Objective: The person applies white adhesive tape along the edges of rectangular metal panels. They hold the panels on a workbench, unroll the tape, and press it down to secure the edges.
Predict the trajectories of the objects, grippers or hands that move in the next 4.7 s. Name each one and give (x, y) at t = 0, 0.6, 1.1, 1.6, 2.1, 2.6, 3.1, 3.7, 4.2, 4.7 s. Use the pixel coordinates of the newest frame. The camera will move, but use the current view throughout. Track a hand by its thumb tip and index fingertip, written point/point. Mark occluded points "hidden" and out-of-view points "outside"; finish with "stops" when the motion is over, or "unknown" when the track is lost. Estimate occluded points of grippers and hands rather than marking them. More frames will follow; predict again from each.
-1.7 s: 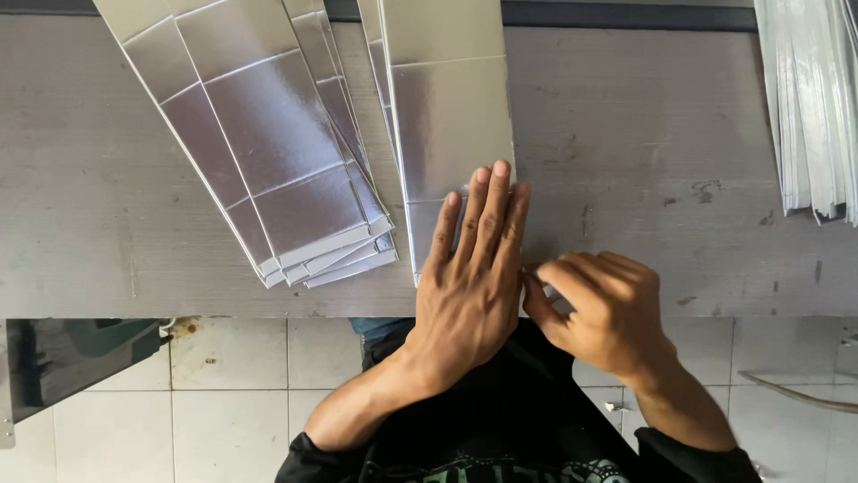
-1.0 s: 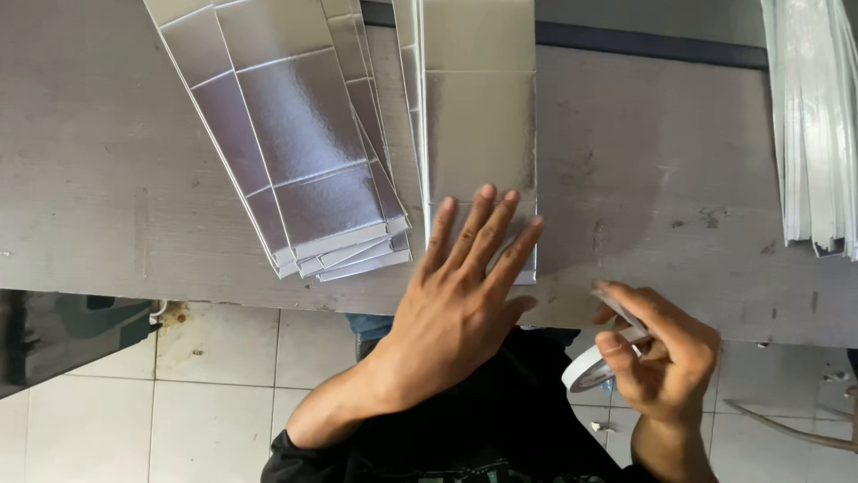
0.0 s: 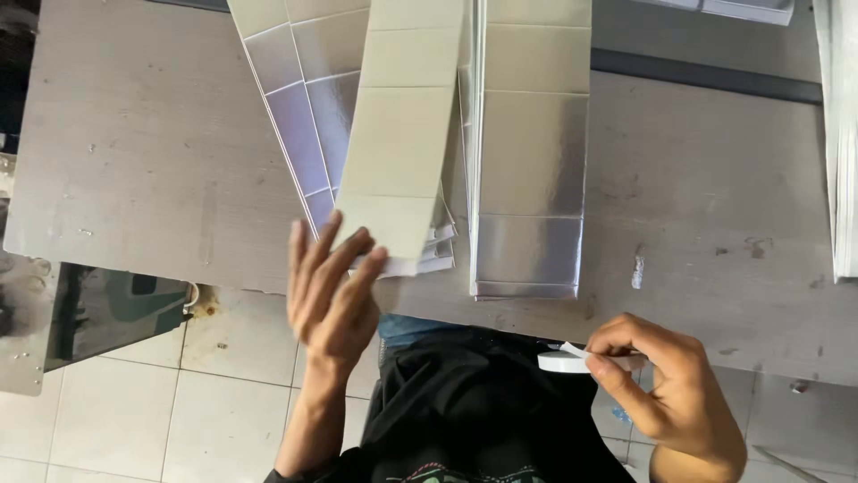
white tape roll: (587, 361) (570, 366) (539, 352) (534, 344) (644, 311) (623, 331) (617, 338) (623, 346) (626, 378) (622, 362)
creased silver panel: (399, 134) (371, 125) stops
left hand: (368, 257)/(383, 252) (453, 275)/(474, 258) (452, 285)/(486, 254) (477, 285)/(487, 255) (477, 283)/(489, 254) (481, 283)/(493, 258) (537, 281)/(503, 252) (547, 285)/(565, 251) (570, 272)/(588, 215) (543, 306)/(572, 247)
right hand: (594, 358)/(598, 372) (544, 317)/(553, 336) (504, 284)/(509, 293) (510, 284)/(521, 299) (587, 305)/(609, 305) (572, 290)/(626, 310) (566, 291)/(621, 310) (595, 281)/(616, 315) (577, 346)/(626, 378) (597, 339)/(609, 344)

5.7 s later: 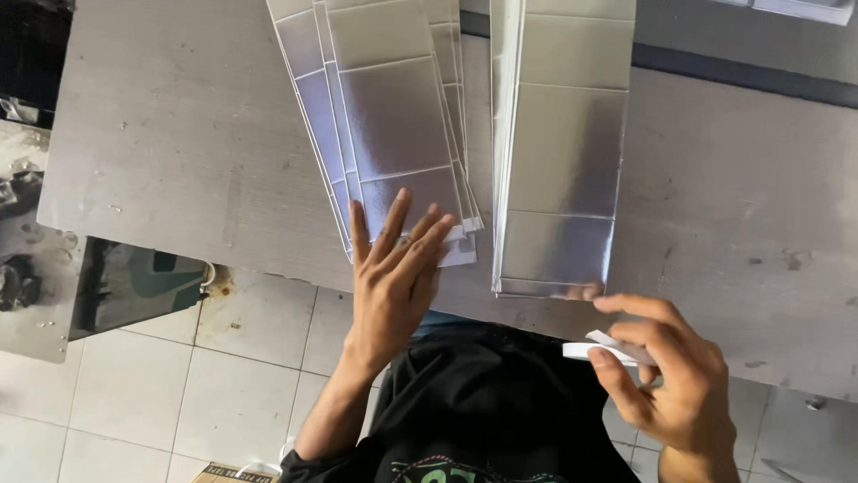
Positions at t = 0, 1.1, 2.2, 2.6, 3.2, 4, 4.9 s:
white tape roll: (606, 353) (562, 338) (650, 333) (647, 336) (639, 343) (639, 342) (665, 362)
left hand: (440, 246)/(449, 219) (503, 288)/(515, 254) (507, 283)/(523, 267) (508, 283)/(523, 267) (528, 274)/(530, 261) (617, 285)/(629, 220) (563, 302)/(594, 241)
right hand: (602, 347)/(619, 350) (525, 283)/(524, 282) (606, 298)/(639, 319) (600, 294)/(632, 317) (602, 298)/(628, 318) (626, 294)/(626, 312) (647, 340)/(669, 360)

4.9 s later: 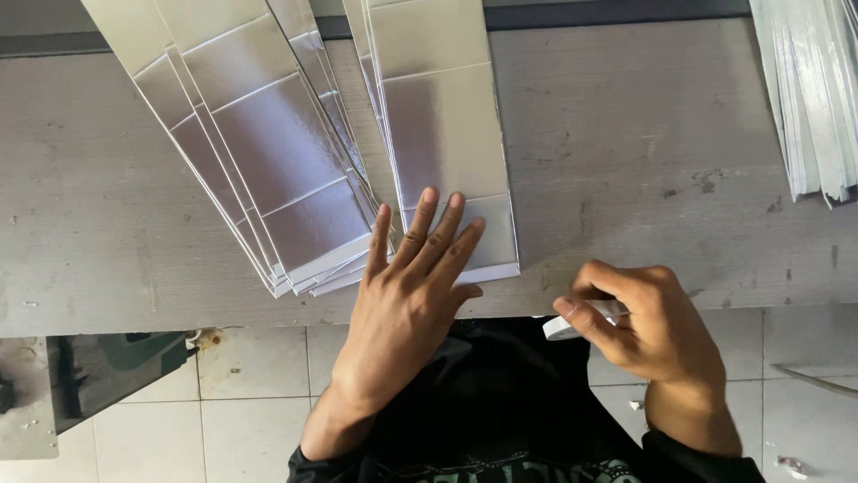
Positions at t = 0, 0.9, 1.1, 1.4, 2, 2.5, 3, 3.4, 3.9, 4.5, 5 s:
white tape roll: (585, 321) (555, 330) (529, 331) (515, 339) (450, 320) (455, 318) (472, 310) (549, 294) (559, 314) (551, 300) (550, 303)
creased silver panel: (445, 137) (248, 148) (239, 163) (253, 157) stops
left hand: (477, 288)/(482, 223) (303, 279)/(306, 257) (318, 277)/(321, 257) (321, 283)/(322, 262) (393, 295)/(408, 254) (387, 299)/(408, 256) (405, 295)/(413, 258) (407, 294)/(417, 260) (408, 289)/(421, 258) (410, 286)/(421, 258) (418, 281)/(424, 257)
right hand: (562, 304)/(590, 318) (539, 317)/(562, 329) (521, 328)/(536, 323) (502, 350)/(490, 304) (426, 297)/(440, 305) (431, 278)/(440, 285) (435, 285)/(450, 290) (496, 290)/(511, 266) (503, 283)/(532, 292) (499, 273)/(536, 289) (495, 275)/(542, 284)

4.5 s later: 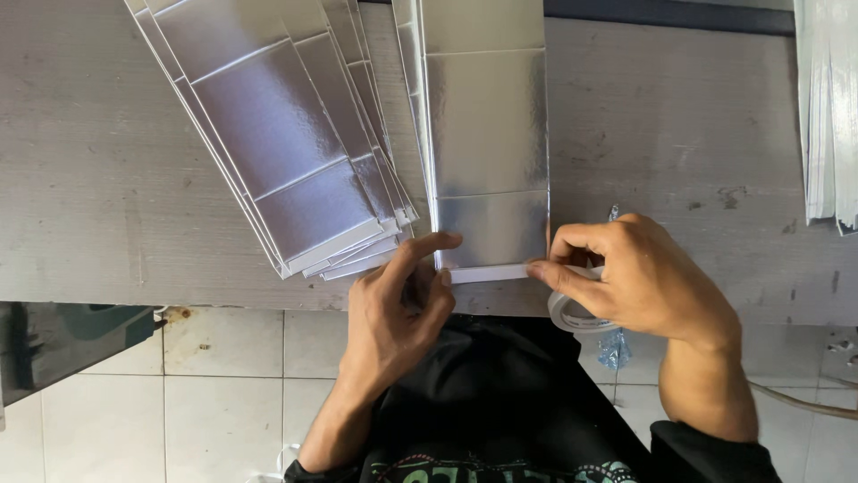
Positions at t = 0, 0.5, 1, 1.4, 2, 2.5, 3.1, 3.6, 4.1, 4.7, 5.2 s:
white tape roll: (586, 303) (583, 306) (585, 309) (583, 309) (637, 327) (594, 324) (592, 326) (595, 328) (582, 335) (608, 349) (593, 344)
creased silver panel: (489, 123) (489, 123) (489, 123) (489, 123) (489, 123) (494, 122) (493, 129) (246, 101) (281, 129) stops
left hand: (441, 277)/(457, 248) (451, 272)/(458, 247) (511, 270)/(544, 233) (549, 254)/(546, 187) (525, 281)/(549, 211) (544, 279)/(554, 241) (506, 281)/(526, 240) (333, 257)/(333, 244) (545, 348)/(547, 323) (571, 378)/(554, 311) (489, 352)/(485, 349)
right hand: (533, 271)/(569, 290) (528, 272)/(575, 285) (559, 251)/(571, 283) (564, 258)/(585, 283) (682, 382)/(654, 301) (607, 328)/(598, 317) (594, 323)/(582, 293) (615, 334)/(619, 304) (603, 344)/(623, 318) (640, 379)/(639, 289) (519, 353)/(660, 296)

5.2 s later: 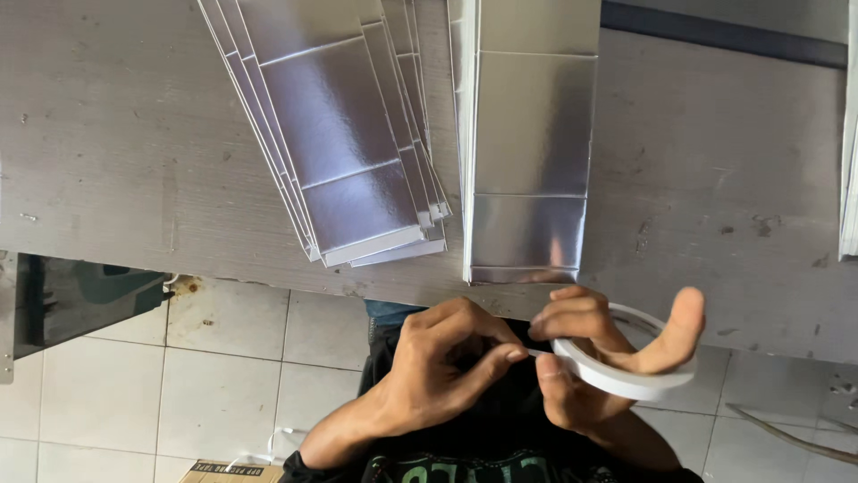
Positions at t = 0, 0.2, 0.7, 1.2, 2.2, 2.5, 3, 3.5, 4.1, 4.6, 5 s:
white tape roll: (625, 353) (613, 341) (601, 311) (608, 312) (667, 301) (665, 304) (670, 299) (679, 318) (712, 305) (708, 316) (649, 326)
creased silver panel: (535, 123) (535, 123) (535, 123) (535, 123) (535, 123) (535, 123) (535, 123) (535, 123) (532, 126) (244, 72) (298, 110)
left hand: (518, 351)/(513, 347) (491, 328)/(491, 325) (441, 277)/(483, 240) (468, 277)/(487, 241) (475, 270)/(486, 242) (504, 280)/(489, 240) (487, 266)/(492, 239) (588, 267)/(587, 197) (547, 279)/(573, 229) (80, 209)/(131, 187) (357, 241)/(362, 233)
right hand: (544, 356)/(699, 312) (529, 327)/(655, 278) (509, 269)/(593, 214) (518, 274)/(596, 217) (580, 269)/(664, 248) (573, 266)/(656, 252) (596, 276)/(657, 246) (606, 279)/(658, 261) (667, 285)/(690, 257) (654, 290)/(682, 267) (558, 290)/(600, 268)

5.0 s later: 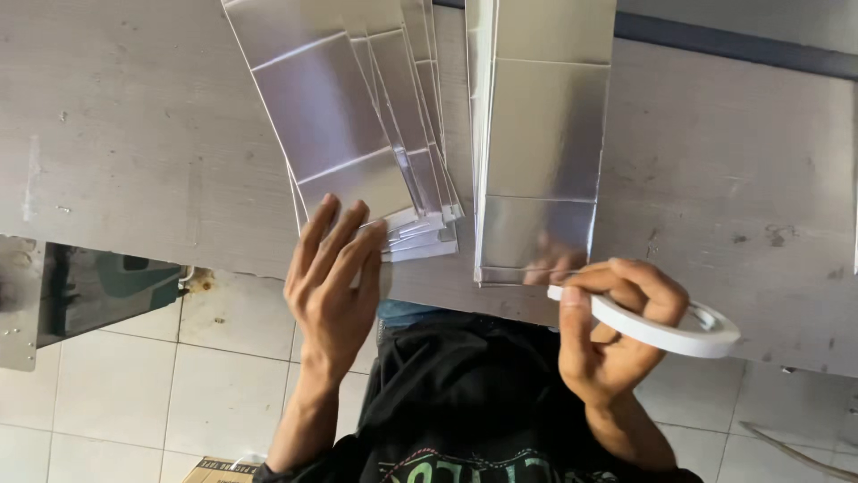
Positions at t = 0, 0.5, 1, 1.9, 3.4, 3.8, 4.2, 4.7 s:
white tape roll: (665, 326) (595, 327) (617, 324) (607, 306) (694, 311) (700, 316) (711, 323) (715, 374)
left hand: (376, 235)/(382, 227) (492, 302)/(486, 301) (459, 272)/(464, 257) (483, 268)/(495, 252) (546, 281)/(498, 249) (531, 273)/(545, 255) (585, 262)/(606, 197) (586, 265)/(609, 196)
right hand: (574, 289)/(617, 267) (512, 305)/(536, 272) (534, 291)/(600, 254) (519, 267)/(569, 224) (585, 263)/(675, 248) (586, 269)/(679, 255) (637, 293)/(678, 256) (639, 328)/(685, 359)

